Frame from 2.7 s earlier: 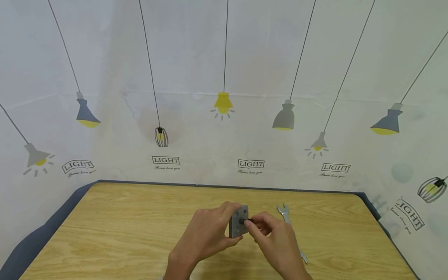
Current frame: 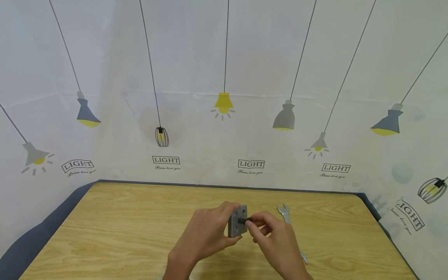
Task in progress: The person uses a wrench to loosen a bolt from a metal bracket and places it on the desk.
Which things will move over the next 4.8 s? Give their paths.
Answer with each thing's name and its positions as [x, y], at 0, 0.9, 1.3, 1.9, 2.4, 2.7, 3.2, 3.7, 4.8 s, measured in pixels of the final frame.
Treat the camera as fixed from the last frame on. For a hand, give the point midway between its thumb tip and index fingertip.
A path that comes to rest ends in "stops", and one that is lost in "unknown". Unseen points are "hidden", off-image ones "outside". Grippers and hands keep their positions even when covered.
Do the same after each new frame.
gray metal bracket with holes: [237, 221] [237, 220] [237, 220] [236, 220] [237, 220] [237, 220] [236, 220] [236, 220] [225, 235]
black bolt: [245, 221] [245, 221] [245, 221] [245, 220] [244, 220] [245, 221] [245, 221] [244, 221] [249, 241]
left hand: [240, 218] [240, 218] [240, 218] [239, 218] [240, 218] [240, 218] [239, 218] [239, 217] [230, 230]
right hand: [246, 217] [246, 219] [245, 220] [245, 213] [245, 217] [245, 218] [245, 217] [245, 217] [251, 233]

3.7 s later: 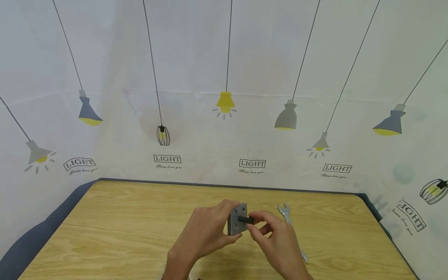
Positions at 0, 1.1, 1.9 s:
gray metal bracket with holes: [237, 219] [226, 234] [226, 240]
black bolt: [246, 220] [250, 241] [251, 241]
left hand: [240, 216] [231, 229] [228, 237]
right hand: [247, 217] [252, 232] [250, 234]

